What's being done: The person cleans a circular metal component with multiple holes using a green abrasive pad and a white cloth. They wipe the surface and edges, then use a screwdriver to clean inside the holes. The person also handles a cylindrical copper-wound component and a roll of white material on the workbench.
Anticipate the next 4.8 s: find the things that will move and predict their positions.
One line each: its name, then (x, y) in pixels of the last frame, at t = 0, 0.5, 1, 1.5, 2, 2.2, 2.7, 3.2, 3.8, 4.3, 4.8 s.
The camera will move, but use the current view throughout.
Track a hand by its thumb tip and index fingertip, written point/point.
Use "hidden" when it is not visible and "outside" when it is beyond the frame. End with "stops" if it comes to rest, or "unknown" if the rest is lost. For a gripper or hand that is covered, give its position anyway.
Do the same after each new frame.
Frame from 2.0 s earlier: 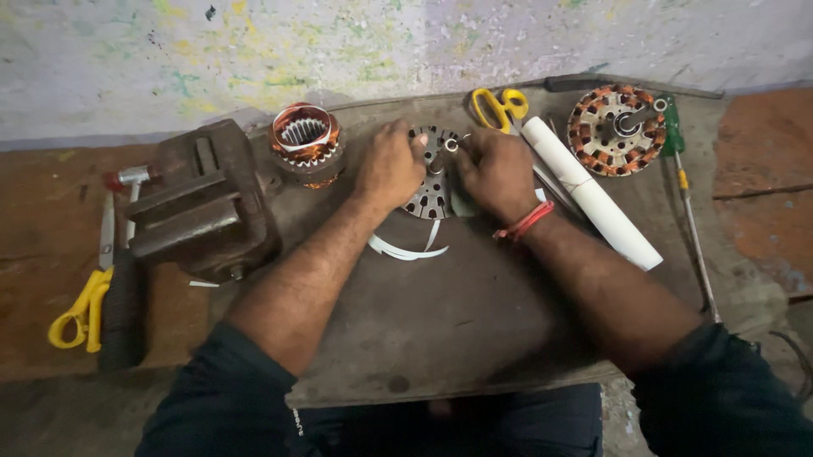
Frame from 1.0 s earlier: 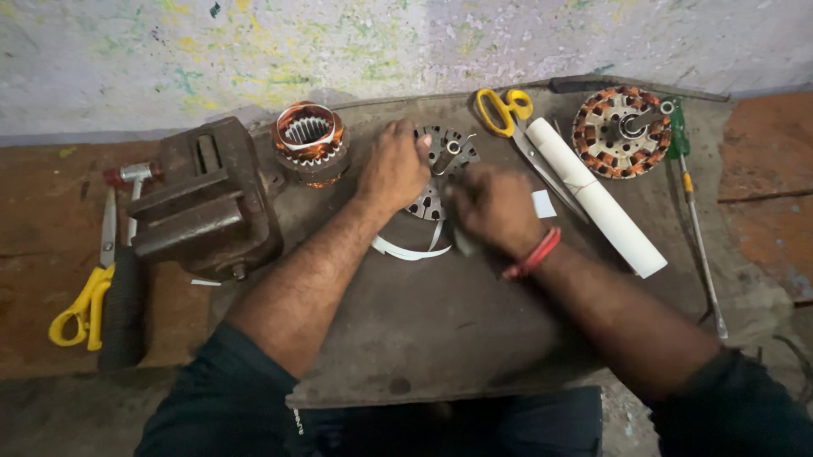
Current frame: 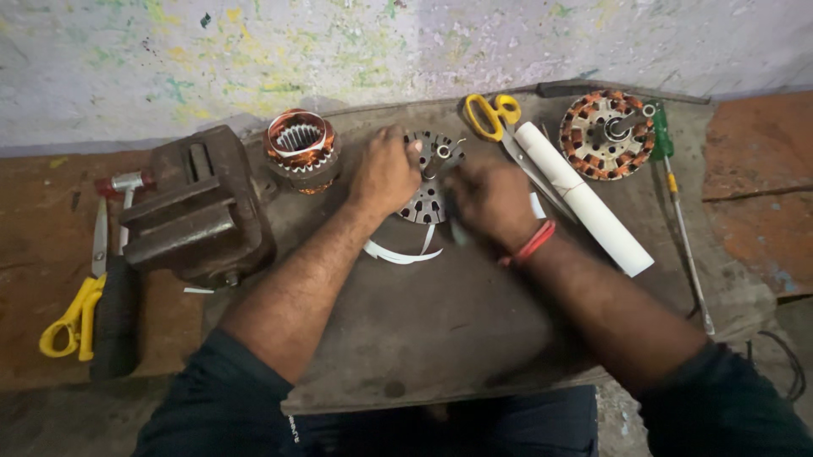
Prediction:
perforated metal stator disc with shaft: (423, 176) (426, 177) (427, 177) (427, 178) (423, 176) (423, 178) (428, 178) (425, 184) (442, 185) (445, 170) (438, 150)
green-backed abrasive sheet: (459, 228) (463, 247) (467, 225) (475, 212) (460, 250) (480, 199) (506, 179) (505, 184) (508, 182) (476, 173) (517, 154)
curved white insulation strips: (398, 258) (398, 258) (398, 258) (398, 258) (398, 258) (398, 258) (398, 258) (409, 244) (415, 259) (391, 252) (407, 207)
left hand: (418, 142)/(404, 131) (419, 144)/(404, 132) (420, 145)/(403, 134) (420, 146)/(404, 131) (416, 143)/(403, 133) (418, 145)/(403, 134) (433, 196)/(419, 126) (430, 135)/(403, 126) (426, 114)/(430, 160) (416, 95)/(409, 151) (435, 123)/(411, 124)
right hand: (449, 180)/(458, 174) (441, 201)/(460, 195) (452, 183)/(468, 179) (461, 172)/(467, 165) (442, 210)/(456, 201) (466, 168)/(475, 163) (501, 140)/(519, 158) (495, 149)/(493, 159) (492, 150)/(479, 167) (471, 165)/(482, 162) (512, 128)/(513, 145)

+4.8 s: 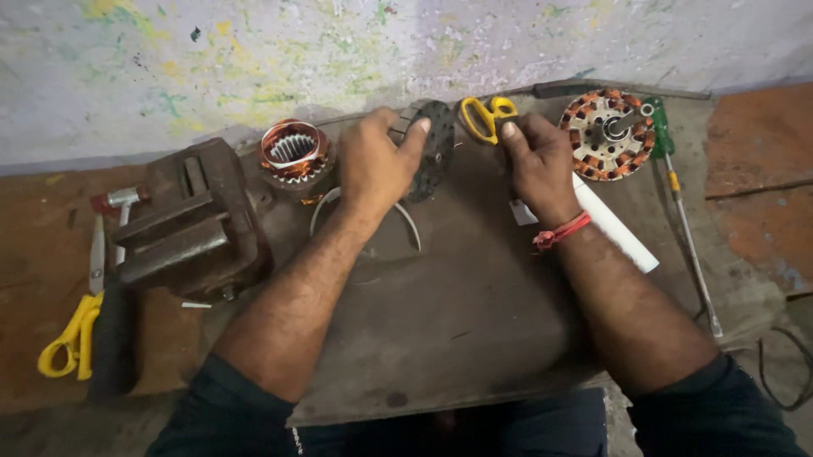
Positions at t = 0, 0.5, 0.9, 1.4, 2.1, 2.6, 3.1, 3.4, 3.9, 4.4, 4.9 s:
green-backed abrasive sheet: (508, 152) (491, 171) (463, 174) (477, 160) (491, 148) (469, 168) (459, 168) (463, 165) (449, 185) stops
curved white insulation strips: (399, 209) (337, 191) stops
left hand: (424, 124)/(400, 126) (411, 120)/(390, 96) (447, 148)/(435, 105) (438, 145)/(426, 106) (439, 146)/(426, 107) (443, 148)/(430, 108) (444, 148)/(431, 107) (444, 149)/(431, 108) (447, 149)/(435, 107) (448, 149)/(443, 108) (442, 152)/(439, 110)
right hand: (502, 126)/(504, 143) (484, 156)/(478, 135) (455, 193)/(467, 128) (496, 182)/(478, 125) (492, 160)/(496, 125) (478, 161)/(467, 137) (477, 175)/(457, 170) (454, 177)/(468, 157) (454, 177)/(452, 158) (455, 191)/(441, 170) (450, 180)/(440, 160)

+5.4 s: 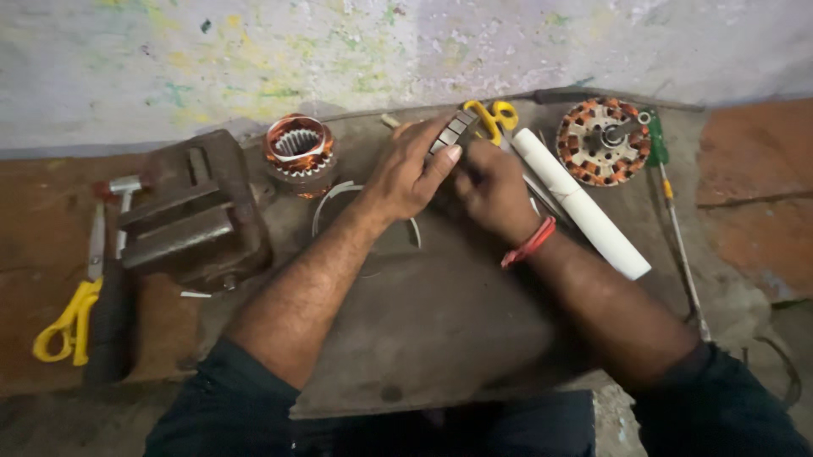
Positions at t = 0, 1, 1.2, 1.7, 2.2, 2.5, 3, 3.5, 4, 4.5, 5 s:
perforated metal stator disc with shaft: (442, 145) (449, 145) (450, 145) (449, 145) (461, 145) (442, 154) (455, 153) (450, 149) (451, 145) stops
green-backed abrasive sheet: (457, 182) (465, 187) (456, 198) (460, 189) (466, 173) (449, 204) (459, 195) (465, 185) (467, 182) (467, 182) (461, 183)
left hand: (452, 153)/(450, 114) (456, 155)/(454, 114) (457, 157)/(455, 115) (454, 154)/(454, 114) (446, 187)/(425, 163) (456, 149)/(437, 133) (465, 171)/(447, 133) (461, 166)/(445, 129) (457, 161)/(446, 128) stops
right hand: (462, 174)/(457, 159) (465, 148)/(451, 148) (463, 157)/(463, 151) (466, 157)/(460, 158) (471, 163)/(478, 152) (456, 176)/(453, 157) (461, 167)/(467, 162) (468, 144)/(465, 152) (463, 154)/(461, 157) (465, 151)/(469, 156) (461, 155)/(466, 146)

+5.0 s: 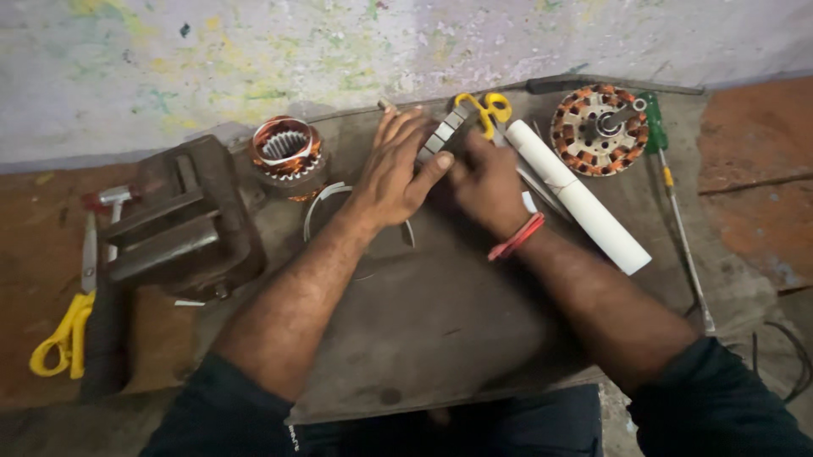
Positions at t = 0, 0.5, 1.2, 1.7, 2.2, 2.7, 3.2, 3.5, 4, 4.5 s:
perforated metal stator disc with shaft: (441, 140) (448, 144) (439, 134) (434, 138) (439, 137) (440, 137) (436, 133) (430, 131) (417, 134) (409, 132)
green-backed abrasive sheet: (451, 182) (458, 181) (450, 180) (443, 178) (445, 188) (451, 183) (454, 185) (492, 143) (491, 136) (460, 126)
left hand: (444, 158)/(435, 123) (437, 197)/(410, 156) (445, 147)/(430, 117) (444, 147)/(427, 122) (445, 151)/(432, 129) (444, 145)/(432, 118) (438, 145)/(431, 120) (436, 141)/(422, 112) (407, 119)/(387, 127) (403, 103)/(378, 106)
right hand: (451, 154)/(455, 144) (458, 149)/(469, 154) (451, 188)/(441, 157) (444, 163)/(453, 158) (449, 149)/(456, 152) (447, 151)/(439, 152) (452, 150)/(442, 156) (543, 95)/(489, 108) (502, 133)/(506, 111) (463, 138)/(470, 111)

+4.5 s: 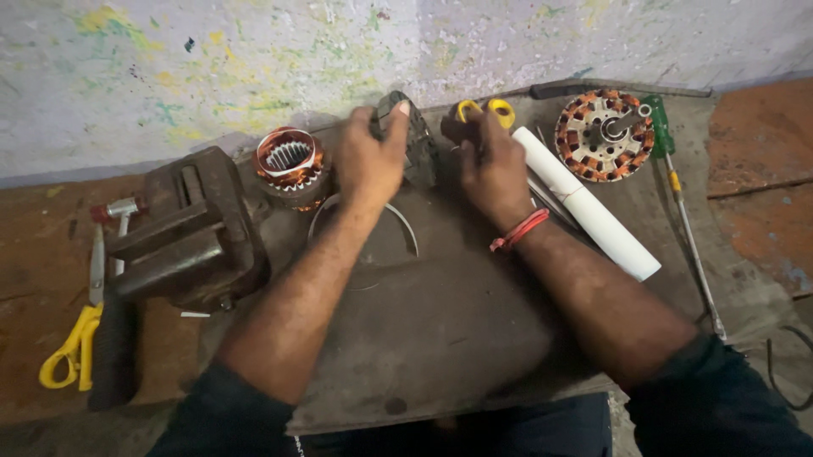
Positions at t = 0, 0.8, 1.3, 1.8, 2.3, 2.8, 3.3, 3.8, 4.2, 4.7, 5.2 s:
green-backed abrasive sheet: (460, 131) (424, 174) (425, 175) (423, 175) (427, 167) (419, 192) (419, 181) (419, 175) (418, 177) (410, 207) (417, 197)
left hand: (403, 110)/(378, 113) (396, 110)/(400, 119) (400, 119)/(402, 131) (398, 107)/(403, 119) (400, 107)/(398, 122) (405, 114)/(403, 129) (404, 109)/(407, 132) (397, 113)/(411, 121) (400, 116)/(406, 142) (398, 116)/(404, 133) (398, 113)/(399, 133)
right hand: (463, 143)/(469, 116) (425, 221)/(434, 142) (433, 222)/(431, 140) (431, 208)/(432, 137) (429, 215)/(432, 141) (436, 223)/(430, 145) (425, 216)/(431, 143) (416, 224)/(430, 144) (419, 221)/(427, 144) (412, 235)/(420, 157) (418, 235)/(422, 162)

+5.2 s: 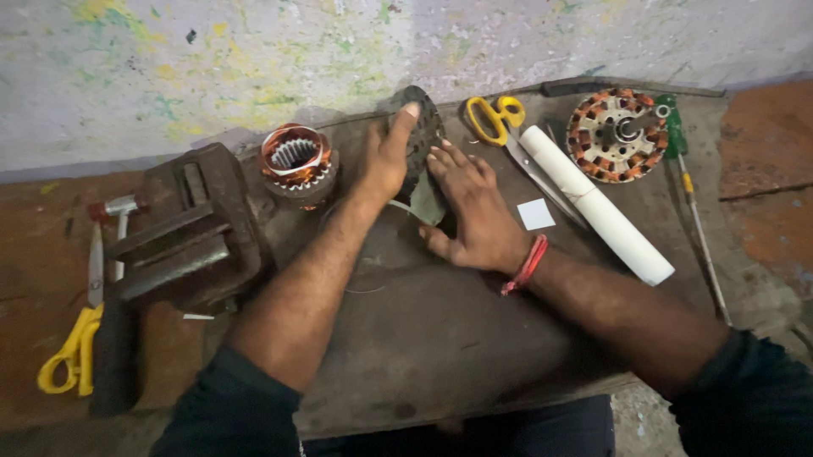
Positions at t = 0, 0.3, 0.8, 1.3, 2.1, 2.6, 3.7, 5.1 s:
green-backed abrasive sheet: (427, 201) (430, 191) (436, 178) (442, 176) (487, 147) (440, 172) (422, 193) (418, 198)
left hand: (409, 115)/(409, 134) (414, 112)/(417, 135) (413, 115)/(419, 119) (411, 110)/(409, 140) (424, 176)/(412, 161) (408, 101)/(401, 107) (409, 99)/(397, 112) (413, 107)/(384, 114)
right hand: (427, 239)/(433, 165) (431, 226)/(443, 147) (429, 223)/(442, 145) (427, 193)/(446, 143) (488, 149)/(482, 144) (449, 179)/(446, 138) (442, 238)/(440, 168) (440, 227)/(428, 159)

